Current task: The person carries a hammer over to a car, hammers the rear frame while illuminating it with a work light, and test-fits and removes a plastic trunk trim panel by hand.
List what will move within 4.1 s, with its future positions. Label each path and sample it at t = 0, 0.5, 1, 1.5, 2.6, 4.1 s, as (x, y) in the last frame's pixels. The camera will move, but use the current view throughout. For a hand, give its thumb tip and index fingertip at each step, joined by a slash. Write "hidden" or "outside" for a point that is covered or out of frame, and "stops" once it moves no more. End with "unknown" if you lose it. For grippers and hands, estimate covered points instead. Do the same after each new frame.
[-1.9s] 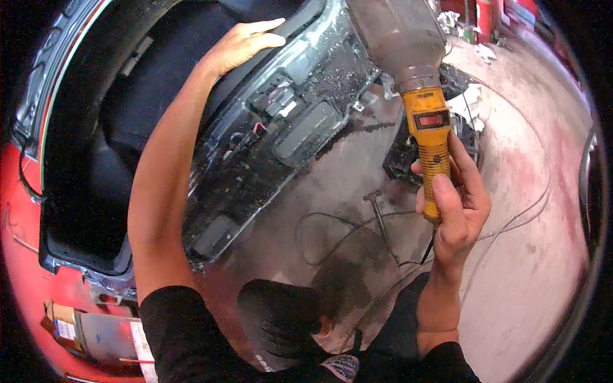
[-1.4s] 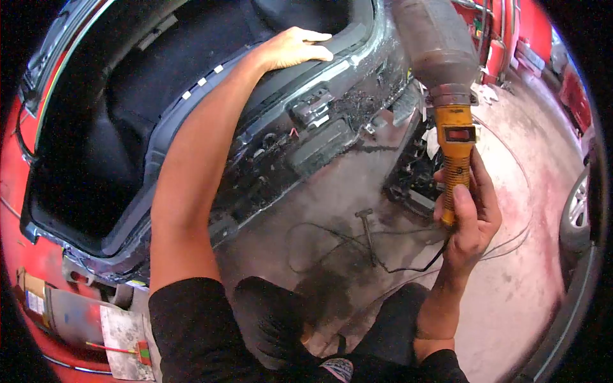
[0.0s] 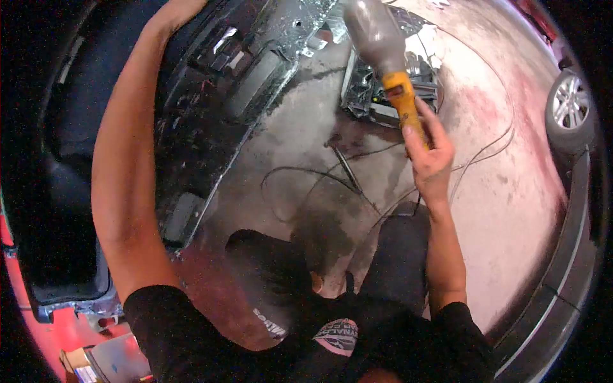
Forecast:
yellow-handled corded work light: (393, 75) (388, 87) (396, 106) stops
dark plastic trunk trim panel: (168, 62) (162, 88) (151, 96) (136, 107) (134, 148) (121, 174)
right hand: (409, 123)/(416, 97) (396, 110)/(396, 97) unknown

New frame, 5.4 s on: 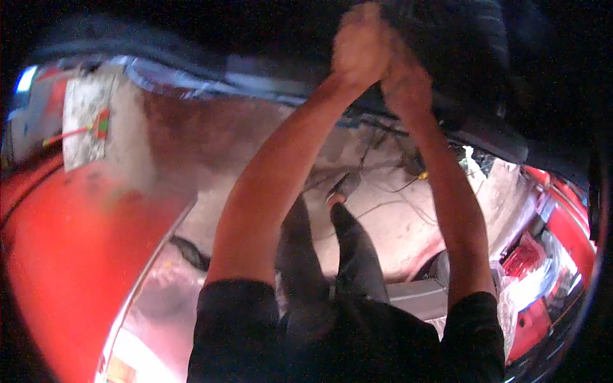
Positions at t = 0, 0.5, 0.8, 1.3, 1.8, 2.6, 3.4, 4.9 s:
dark plastic trunk trim panel: (374, 81) (347, 79) (349, 75) (357, 85) (403, 96) (430, 100) (457, 111) (484, 126)
left hand: (388, 30)/(378, 11) (338, 4)/outside (334, 37)/(317, 21) (360, 79)/(340, 47) (353, 60)/(340, 43) (357, 58)/(352, 35) (434, 118)/(451, 77) (483, 137)/(504, 117)
right hand: (382, 60)/(387, 33) (383, 60)/(384, 42) (370, 68)/(373, 43) (364, 103)/(358, 53) (368, 103)/(368, 56) (452, 96)/(460, 81) (519, 144)/(524, 144) (505, 151)/(509, 145)

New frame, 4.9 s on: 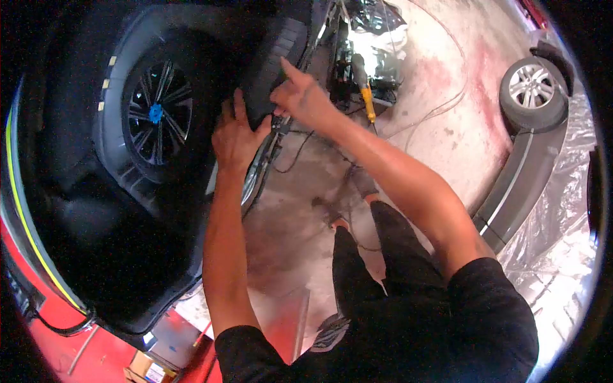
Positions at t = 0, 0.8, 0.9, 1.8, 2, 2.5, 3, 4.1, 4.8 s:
yellow-handled corded work light: (365, 88) (365, 88) (365, 88) (365, 88) (365, 88) (365, 82) (377, 95) (386, 113) (391, 118)
dark plastic trunk trim panel: (235, 148) (241, 155) (238, 159) (241, 165) (244, 166) (252, 146) (249, 139) (247, 131) (246, 129)
left hand: (268, 118)/(237, 88) (268, 125)/(246, 75) (269, 124)/(247, 75) (264, 125)/(246, 86) (262, 124)/(245, 89) (261, 124)/(250, 96) (265, 125)/(250, 100) (260, 124)/(244, 99) (258, 123)/(241, 98)
right hand: (276, 95)/(285, 61) (297, 114)/(295, 83) (302, 121)/(298, 90) (376, 287)/(374, 285) (372, 226)/(373, 220) (362, 102)/(368, 92) (375, 121)/(376, 103) (388, 146)/(383, 117) (394, 151)/(386, 121)

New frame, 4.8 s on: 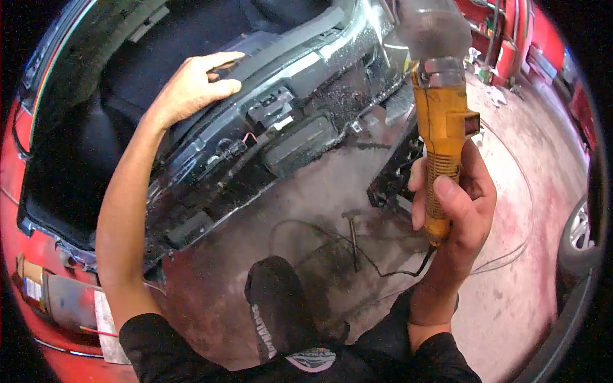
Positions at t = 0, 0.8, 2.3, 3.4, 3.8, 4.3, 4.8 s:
yellow-handled corded work light: (441, 96) (438, 94) (433, 99) (422, 94) (407, 89) (430, 92) (446, 90)
left hand: (235, 84)/(240, 56) (234, 87)/(239, 58) (236, 87)/(240, 58) (234, 90)/(242, 62) (286, 57)/(289, 35) (291, 56)/(293, 35) (292, 53)/(293, 34)
right hand: (445, 180)/(434, 127) (449, 175)/(437, 126) (438, 186)/(433, 129) (446, 163)/(437, 117) (410, 172)/(425, 109) (421, 172)/(440, 112) (451, 172)/(461, 114)

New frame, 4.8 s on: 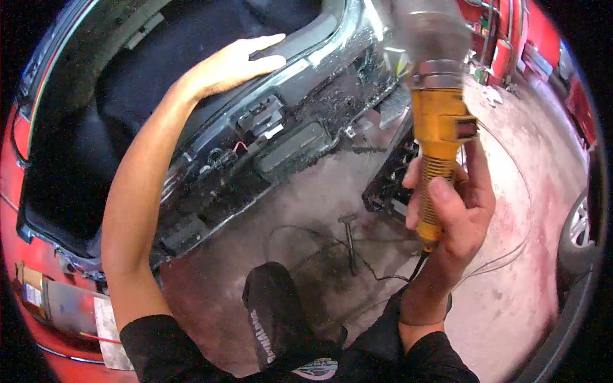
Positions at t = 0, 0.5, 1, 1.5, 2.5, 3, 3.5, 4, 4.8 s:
yellow-handled corded work light: (437, 94) (449, 94) (422, 98) (391, 104) (307, 142) (308, 130) (319, 125) (323, 128) (394, 91)
dark plastic trunk trim panel: (216, 101) (220, 92) (217, 97) (213, 99) (188, 125) (191, 111) (198, 108) (200, 108) (213, 106)
left hand: (280, 61)/(282, 40) (284, 57)/(281, 36) (283, 55)/(283, 34) (280, 60)/(281, 42) (190, 127)/(196, 85) (188, 124)/(198, 92) (191, 128)/(201, 95) (194, 125)/(200, 96) (242, 70)/(253, 56)
right hand: (439, 181)/(452, 119) (453, 185)/(464, 116) (427, 185)/(442, 118) (398, 199)/(417, 123) (330, 223)/(349, 142) (328, 209)/(344, 138) (343, 203)/(359, 132) (351, 205)/(364, 127) (400, 174)/(419, 112)

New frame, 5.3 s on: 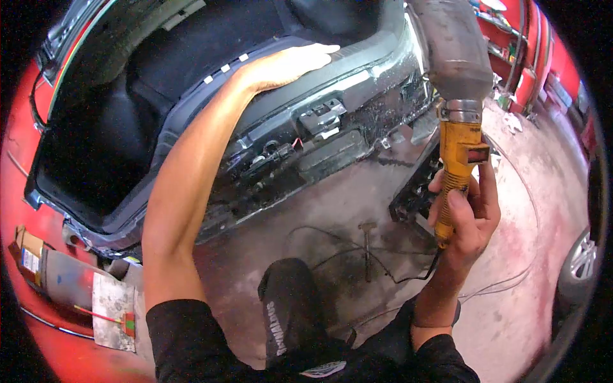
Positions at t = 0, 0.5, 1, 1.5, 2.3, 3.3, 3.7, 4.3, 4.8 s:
yellow-handled corded work light: (461, 119) (468, 121) (475, 120) (485, 125) (508, 130) (505, 140) (497, 136) (483, 155) (473, 142)
dark plastic trunk trim panel: (268, 100) (277, 94) (292, 88) (283, 94) (291, 90) (275, 91) (272, 96) (298, 78) (296, 78)
left hand: (327, 58)/(336, 50) (343, 47)/(346, 49) (369, 41)/(366, 46) (380, 45)/(376, 36) (379, 37)/(377, 47) (310, 87)/(314, 59) (306, 84)/(308, 60) (297, 81)/(291, 63) (302, 85)/(298, 65)
right hand: (455, 191)/(473, 140) (459, 192)/(479, 145) (473, 188)/(486, 144) (483, 193)/(496, 145) (505, 195)/(513, 151) (504, 215)/(514, 160) (495, 206)/(506, 156) (481, 168)/(479, 149) (464, 163)/(467, 140)

